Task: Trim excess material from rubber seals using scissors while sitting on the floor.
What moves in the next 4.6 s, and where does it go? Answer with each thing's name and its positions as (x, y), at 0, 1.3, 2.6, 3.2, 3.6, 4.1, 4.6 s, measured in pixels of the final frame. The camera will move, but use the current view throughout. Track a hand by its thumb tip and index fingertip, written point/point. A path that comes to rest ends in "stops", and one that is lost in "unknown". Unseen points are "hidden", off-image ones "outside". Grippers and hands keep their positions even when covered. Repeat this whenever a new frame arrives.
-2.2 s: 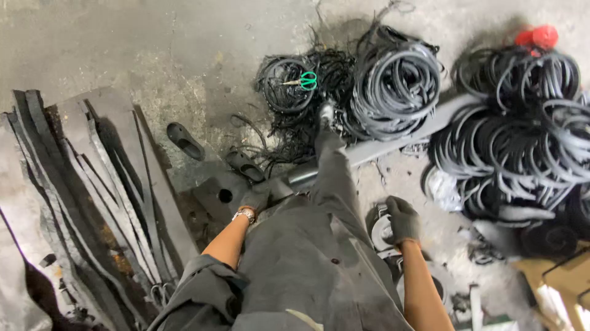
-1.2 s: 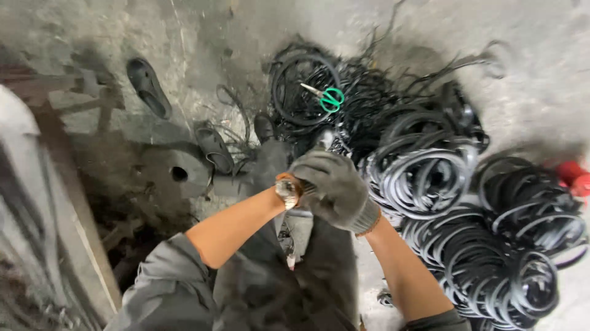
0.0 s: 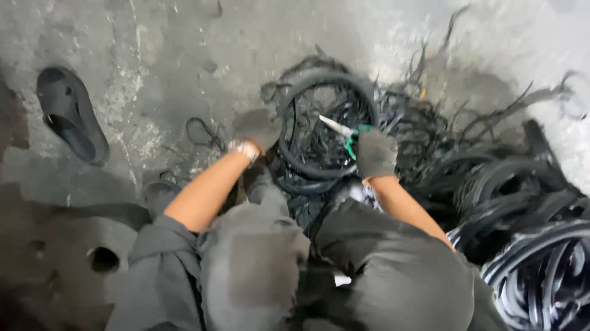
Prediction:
green-handled scissors: (350, 134) (443, 119) (441, 258) (421, 285) (414, 285) (412, 282) (413, 278)
black rubber seal ring: (326, 126) (355, 93) (351, 154) (331, 159) stops
left hand: (280, 129)/(271, 128) (328, 95)/(344, 43) (282, 172)/(349, 145) (266, 165)/(321, 120) (273, 157)/(347, 136) (270, 162)/(320, 126) (268, 163)/(337, 180)
right hand: (354, 140)/(363, 139) (419, 168)/(429, 149) (435, 292)/(449, 276) (410, 307)/(431, 286) (400, 303)/(427, 288) (394, 298)/(424, 284) (392, 298)/(427, 284)

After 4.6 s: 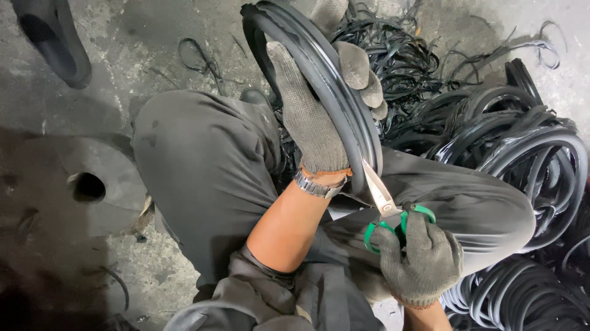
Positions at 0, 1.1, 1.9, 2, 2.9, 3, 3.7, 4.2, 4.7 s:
green-handled scissors: (390, 214) (392, 218) (389, 217) (389, 216) (378, 230) (390, 226) (389, 206) stops
left hand: (264, 56)/(343, 80) (272, 56)/(343, 19) (267, 55)/(346, 62) (267, 57)/(348, 73) (287, 123)/(331, 130) (276, 131)/(318, 137) (238, 149)/(279, 149) (228, 155)/(270, 152) (241, 152)/(279, 145)
right hand: (375, 227)/(410, 210) (386, 233)/(411, 208) (383, 230)/(409, 207) (383, 230)/(410, 205) (371, 241)/(398, 217) (387, 236)/(412, 212) (374, 226)/(411, 199) (373, 220)/(405, 195) (371, 221)/(404, 197)

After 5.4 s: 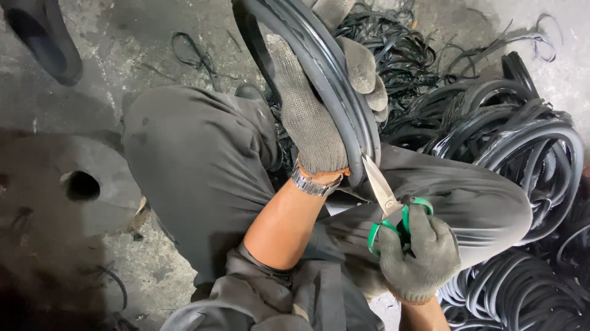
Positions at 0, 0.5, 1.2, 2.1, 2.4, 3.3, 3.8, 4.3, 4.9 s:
green-handled scissors: (392, 209) (392, 206) (408, 203) (392, 207) (394, 203) (400, 202) (464, 177) (412, 167) (414, 198)
black rubber seal ring: (310, 85) (310, 84) (318, 86) (313, 84) (314, 81) (314, 85) (330, 86) (341, 90) (328, 94)
left hand: (259, 141)/(295, 130) (288, 65)/(353, 42) (289, 54)/(357, 10) (297, 60)/(361, 21) (277, 153)/(313, 131) (296, 70)/(365, 36) (313, 55)/(392, 23) (326, 66)/(410, 47) (278, 46)/(358, 73)
right hand: (385, 225)/(411, 202) (385, 221)/(414, 199) (405, 222)/(429, 202) (386, 224)/(413, 201) (384, 221)/(414, 200) (392, 223)/(423, 197) (422, 203)/(445, 187) (364, 191)/(406, 160) (396, 210)/(413, 191)

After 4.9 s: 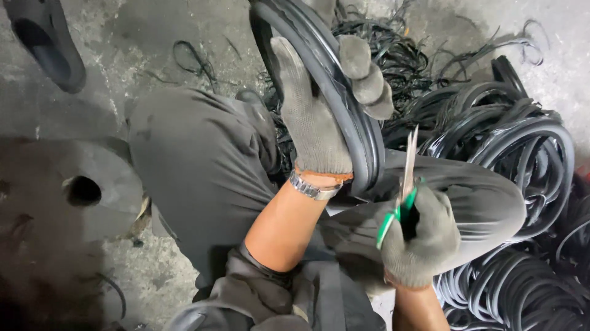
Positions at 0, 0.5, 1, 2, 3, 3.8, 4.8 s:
green-handled scissors: (407, 195) (384, 219) (384, 213) (389, 209) (394, 203) (391, 215) (393, 205)
left hand: (271, 50)/(345, 74) (257, 49)/(324, 69) (253, 49)/(326, 75) (254, 48)/(329, 81) (271, 60)/(350, 107) (283, 58)/(363, 99) (275, 57)/(358, 98)
right hand: (390, 207)/(405, 187) (377, 233)/(401, 210) (378, 228)/(403, 206) (374, 225)/(409, 202) (379, 223)/(417, 200) (384, 231)/(405, 210) (383, 221)/(414, 198)

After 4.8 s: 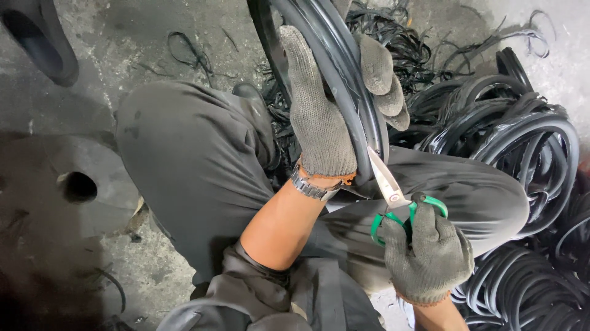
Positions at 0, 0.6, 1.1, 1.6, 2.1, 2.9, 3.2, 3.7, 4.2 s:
green-handled scissors: (398, 202) (401, 201) (402, 199) (405, 196) (406, 190) (458, 163) (465, 169) (396, 193) (395, 192)
black rubber seal ring: (321, 81) (321, 83) (322, 83) (326, 82) (327, 81) (329, 82) (327, 86) (337, 87) (333, 86)
left hand: (280, 43)/(368, 89) (291, 45)/(379, 88) (298, 46)/(382, 96) (303, 47)/(387, 93) (309, 55)/(378, 66) (320, 50)/(392, 75) (310, 53)/(389, 96) (326, 68)/(358, 61) (324, 68)/(364, 61)
right hand: (387, 218)/(420, 195) (389, 216)/(427, 197) (385, 217)/(430, 197) (385, 217)/(428, 192) (390, 212)/(433, 185) (437, 190)/(432, 176) (436, 180)/(448, 161) (382, 214)/(420, 188) (383, 210)/(415, 186)

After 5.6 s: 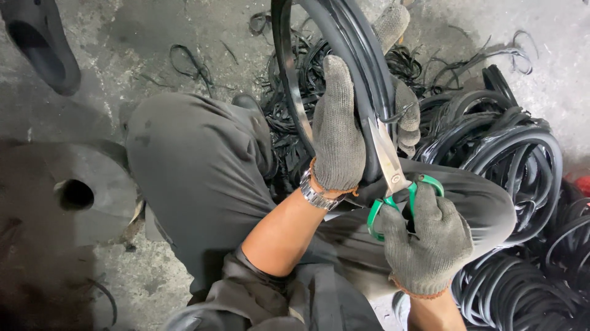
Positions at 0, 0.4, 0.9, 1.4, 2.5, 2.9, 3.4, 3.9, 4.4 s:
green-handled scissors: (397, 184) (401, 184) (409, 188) (412, 185) (423, 178) (416, 170) (448, 176) (420, 136) (375, 114)
black rubber seal ring: (335, 85) (333, 85) (335, 85) (337, 84) (338, 81) (336, 81) (336, 83) (369, 76) (304, 56)
left hand: (337, 73)/(382, 81) (335, 71)/(389, 99) (346, 78)/(389, 87) (348, 73)/(407, 96) (369, 78)/(408, 94) (363, 71)/(409, 84) (361, 71)/(405, 42) (376, 73)/(405, 49) outside
right hand: (387, 206)/(419, 179) (393, 202)/(423, 180) (402, 210)/(429, 190) (402, 205)/(435, 183) (414, 203)/(449, 179) (408, 199)/(419, 178) (443, 206)/(428, 187) (379, 162)/(408, 138) (356, 152)/(356, 127)

